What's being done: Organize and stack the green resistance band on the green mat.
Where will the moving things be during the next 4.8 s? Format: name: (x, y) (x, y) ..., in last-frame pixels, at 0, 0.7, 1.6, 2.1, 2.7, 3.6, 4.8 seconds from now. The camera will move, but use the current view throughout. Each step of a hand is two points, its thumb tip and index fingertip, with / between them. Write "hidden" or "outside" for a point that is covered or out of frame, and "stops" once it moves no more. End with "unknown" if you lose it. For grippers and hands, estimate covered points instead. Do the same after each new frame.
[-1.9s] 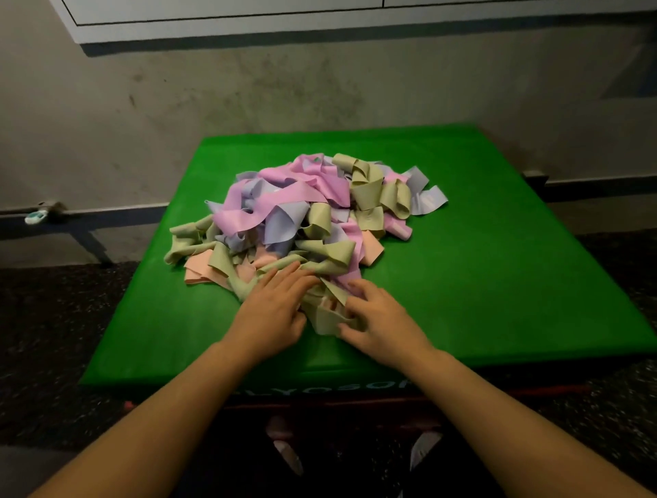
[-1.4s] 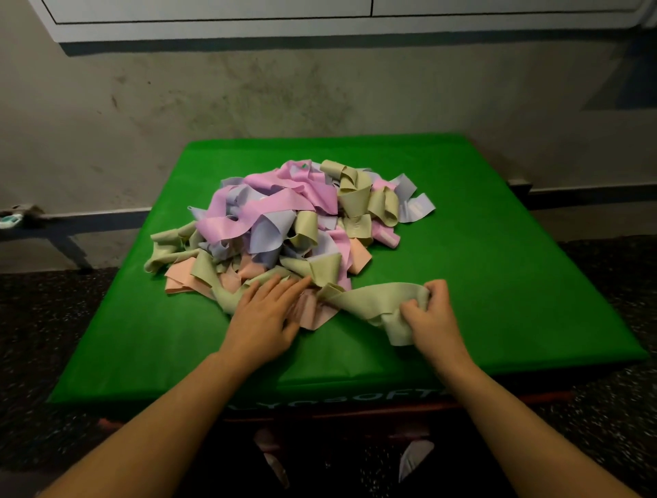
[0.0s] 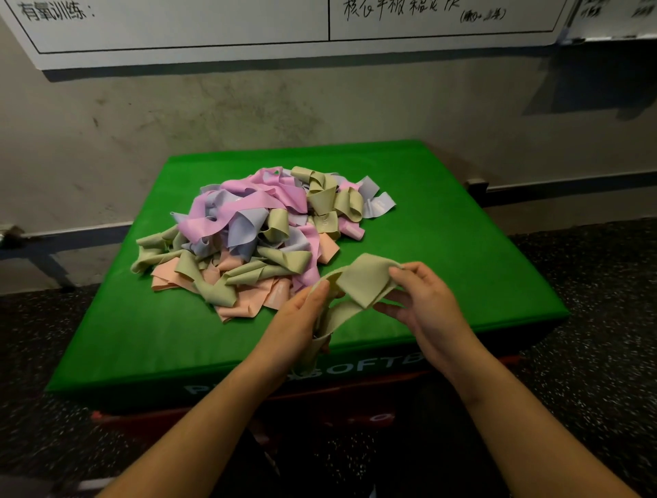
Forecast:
green resistance band: (354, 287) (368, 314) (374, 285) (359, 281) (358, 284) (347, 300) (350, 297)
left hand: (328, 280)/(347, 298) (369, 318)/(364, 283) (382, 299)/(373, 275) (356, 270)/(375, 272) (349, 270)/(361, 265) (321, 261)/(330, 257) (329, 290)/(338, 275)
right hand: (388, 271)/(390, 280) (378, 282)/(377, 269) (379, 244)/(373, 248) (362, 295)/(374, 281) (367, 303)/(382, 286) (350, 342)/(361, 322) (411, 316)/(422, 318)

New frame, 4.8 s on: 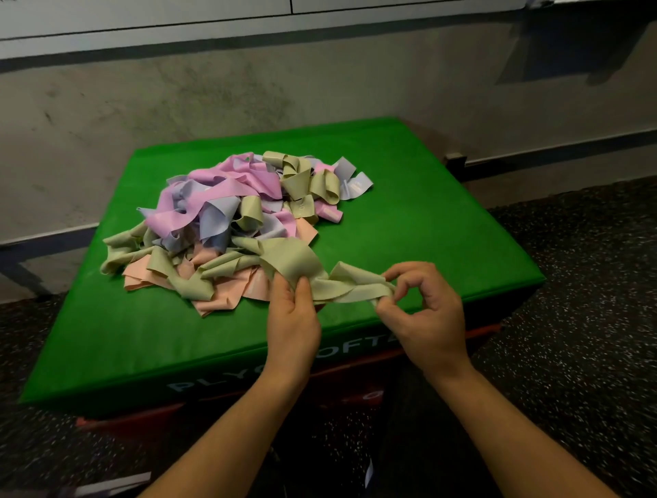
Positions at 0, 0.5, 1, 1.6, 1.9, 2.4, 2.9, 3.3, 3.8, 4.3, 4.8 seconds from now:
green resistance band: (323, 279) (311, 273) (334, 288) (339, 277) (344, 282) (352, 272) (383, 249) (400, 226) (414, 236) (415, 239) (403, 232)
left hand: (303, 274)/(310, 258) (293, 263)/(298, 248) (301, 283)/(309, 271) (306, 260)/(314, 249) (315, 263)/(321, 255) (323, 256)/(314, 238) (354, 215)/(352, 214) (377, 210)/(363, 193) (384, 216)/(381, 197) (379, 213)/(385, 207) (319, 234)/(324, 231)
right hand: (386, 293)/(396, 294) (352, 329)/(347, 294) (393, 290)/(406, 300) (369, 324)/(374, 301) (390, 299)/(401, 280) (400, 315)/(387, 293) (421, 280)/(416, 276) (444, 267)/(441, 264) (442, 284)/(435, 279) (444, 274)/(436, 269) (392, 267)/(384, 262)

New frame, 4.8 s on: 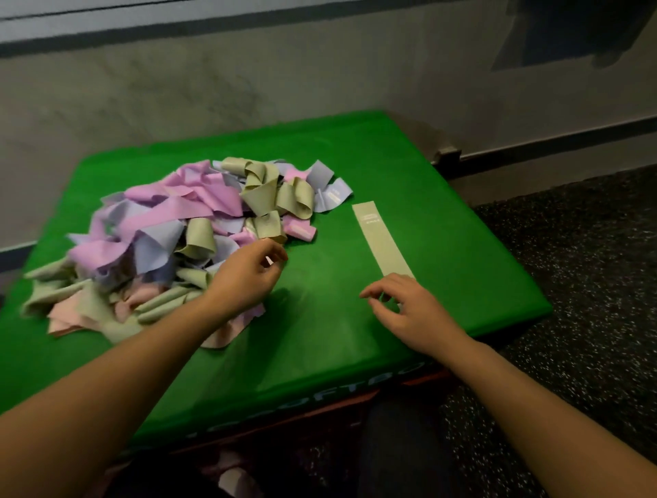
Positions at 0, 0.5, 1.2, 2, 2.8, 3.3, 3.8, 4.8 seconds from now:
green resistance band: (266, 226) (266, 226) (264, 244) (312, 260) (329, 312) (294, 371) (286, 403) (310, 397)
left hand: (281, 263)/(288, 258) (227, 297)/(228, 279) (271, 262)/(253, 211) (272, 260)/(272, 233) (268, 259)/(264, 272) (279, 320)/(288, 312) (264, 344)/(258, 355) (286, 357)/(302, 350)
right hand: (369, 303)/(359, 298) (275, 280)/(272, 271) (270, 255)/(277, 253) (315, 239)/(317, 241) (305, 275)/(311, 267) (275, 329)/(278, 290) (306, 317)/(274, 308) (312, 309)/(301, 321)

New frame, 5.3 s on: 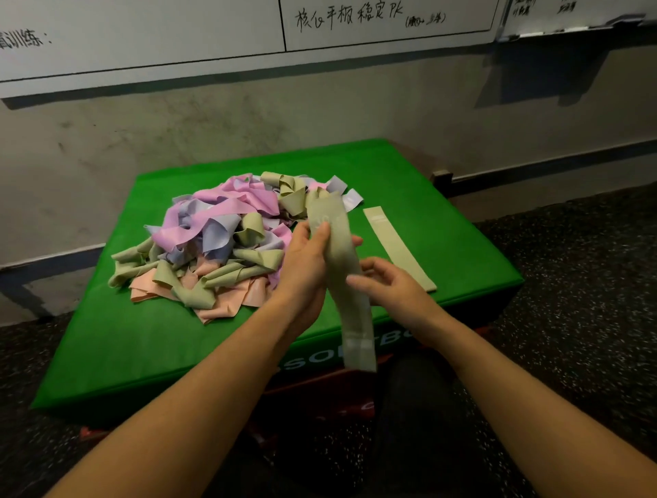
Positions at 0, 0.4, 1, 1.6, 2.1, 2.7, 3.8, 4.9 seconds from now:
green resistance band: (347, 282) (388, 224) (451, 198) (449, 201) (450, 205) (451, 195) (370, 232) (370, 232)
green resistance band: (316, 196) (316, 196) (316, 196) (316, 196) (316, 196) (316, 196) (315, 201) (354, 212)
left hand: (323, 224)/(332, 222) (319, 202)/(326, 200) (357, 206)/(354, 201) (376, 207)/(369, 200) (374, 210)/(372, 202) (373, 213)/(374, 206) (311, 217)/(307, 193) (306, 219)/(310, 212)
right hand: (345, 280)/(345, 275) (377, 293)/(376, 276) (425, 288)/(415, 275) (428, 287)/(421, 283) (427, 293)/(422, 288) (428, 276)/(422, 272) (307, 213)/(312, 186) (358, 191)/(363, 181)

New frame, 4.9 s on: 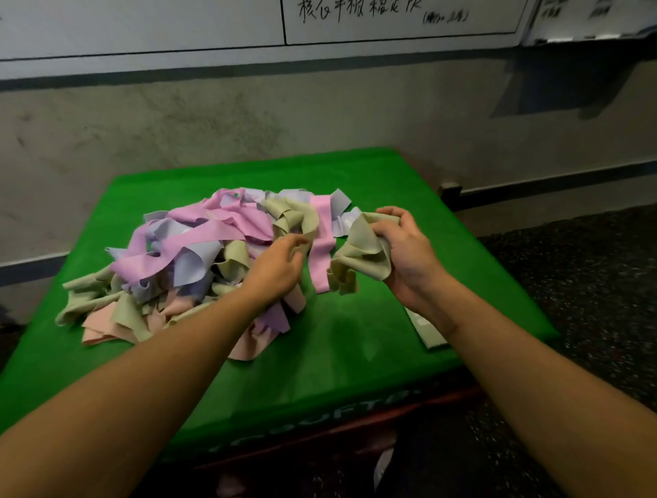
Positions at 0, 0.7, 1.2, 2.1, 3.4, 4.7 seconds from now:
green resistance band: (361, 249) (338, 318) (326, 349) (336, 369) (336, 413) (359, 370)
left hand: (302, 249)/(307, 240) (299, 293)/(295, 299) (315, 367)/(295, 346) (311, 355)/(322, 351) (308, 384)/(325, 366) (357, 400)/(352, 386)
right hand: (369, 227)/(376, 214) (340, 351)/(357, 292) (362, 315)/(351, 340) (320, 385)/(330, 356) (337, 389)/(328, 388) (378, 345)/(360, 343)

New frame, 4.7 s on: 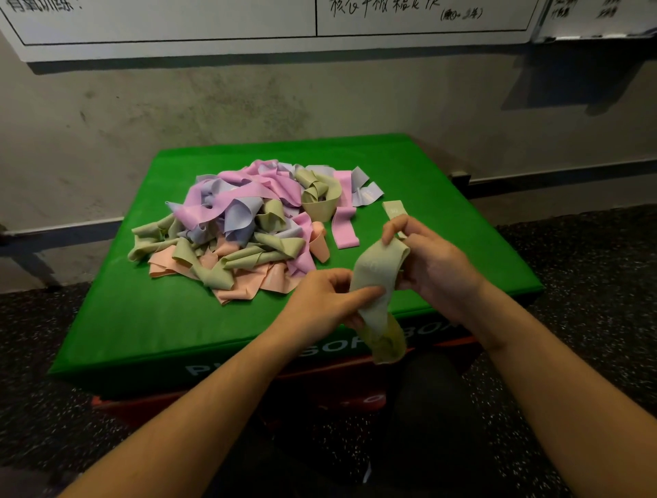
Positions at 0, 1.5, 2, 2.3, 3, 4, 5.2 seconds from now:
green resistance band: (378, 287) (347, 286) (343, 281) (341, 282) (322, 277) (330, 276) (354, 274)
left hand: (379, 291)/(375, 288) (332, 270)/(344, 273) (320, 268)/(332, 267) (322, 264)/(336, 262) (299, 256)/(303, 247) (306, 256)/(314, 245) (328, 249)/(325, 231)
right hand: (397, 247)/(385, 241) (360, 315)/(365, 294) (374, 314)/(382, 310) (361, 313)/(383, 308) (376, 288)/(392, 264) (354, 301)/(357, 299) (398, 302)/(392, 299)

